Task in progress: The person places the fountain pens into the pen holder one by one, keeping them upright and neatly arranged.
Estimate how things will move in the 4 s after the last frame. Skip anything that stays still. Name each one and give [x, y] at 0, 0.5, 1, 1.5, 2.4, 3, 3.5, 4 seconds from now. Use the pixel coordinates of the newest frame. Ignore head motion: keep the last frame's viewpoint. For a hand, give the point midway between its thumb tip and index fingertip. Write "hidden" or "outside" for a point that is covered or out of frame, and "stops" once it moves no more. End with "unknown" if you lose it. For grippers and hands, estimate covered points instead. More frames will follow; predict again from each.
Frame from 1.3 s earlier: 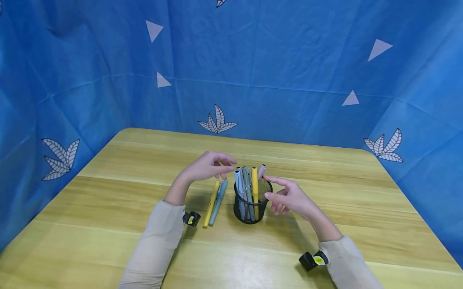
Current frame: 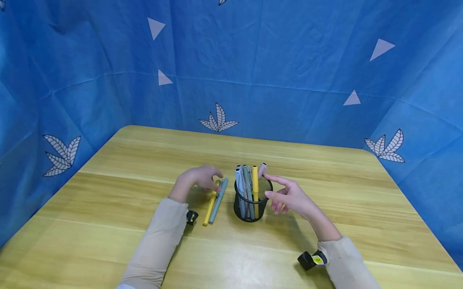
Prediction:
yellow fountain pen: [211, 203] [212, 202] [211, 203] [211, 204] [210, 196] [212, 190] [213, 187] [217, 185]
left hand: [224, 183] [222, 188] [220, 190] [219, 189] [221, 181] [224, 175] [228, 173] [227, 167]

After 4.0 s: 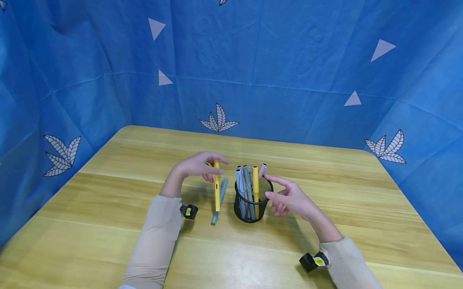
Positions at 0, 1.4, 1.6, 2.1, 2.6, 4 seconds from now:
yellow fountain pen: [217, 185] [227, 177] [230, 176] [232, 175] [233, 175] [245, 182]
left hand: [227, 168] [235, 159] [236, 159] [240, 156] [241, 156] [250, 165]

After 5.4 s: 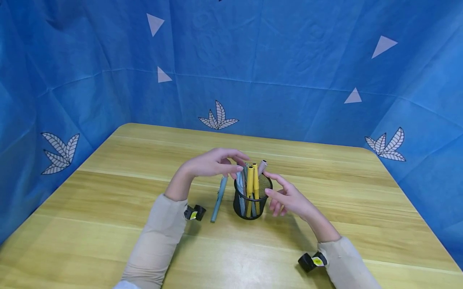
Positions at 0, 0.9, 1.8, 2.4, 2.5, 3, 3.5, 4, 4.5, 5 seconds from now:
left hand: [247, 164] [238, 159] [234, 163] [230, 168] [228, 170] [225, 177] [228, 181] [229, 184] [229, 188] [227, 187]

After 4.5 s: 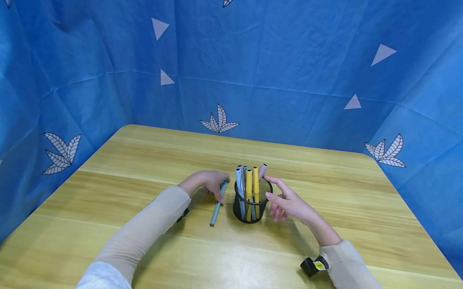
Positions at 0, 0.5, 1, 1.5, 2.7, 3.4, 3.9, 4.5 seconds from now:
gray-blue fountain pen: [218, 203] [216, 202] [220, 195] [227, 183] [233, 162] [254, 168] [256, 179] [257, 187]
left hand: [229, 190] [228, 190] [229, 182] [234, 170] [236, 144] [253, 150] [258, 164] [257, 176]

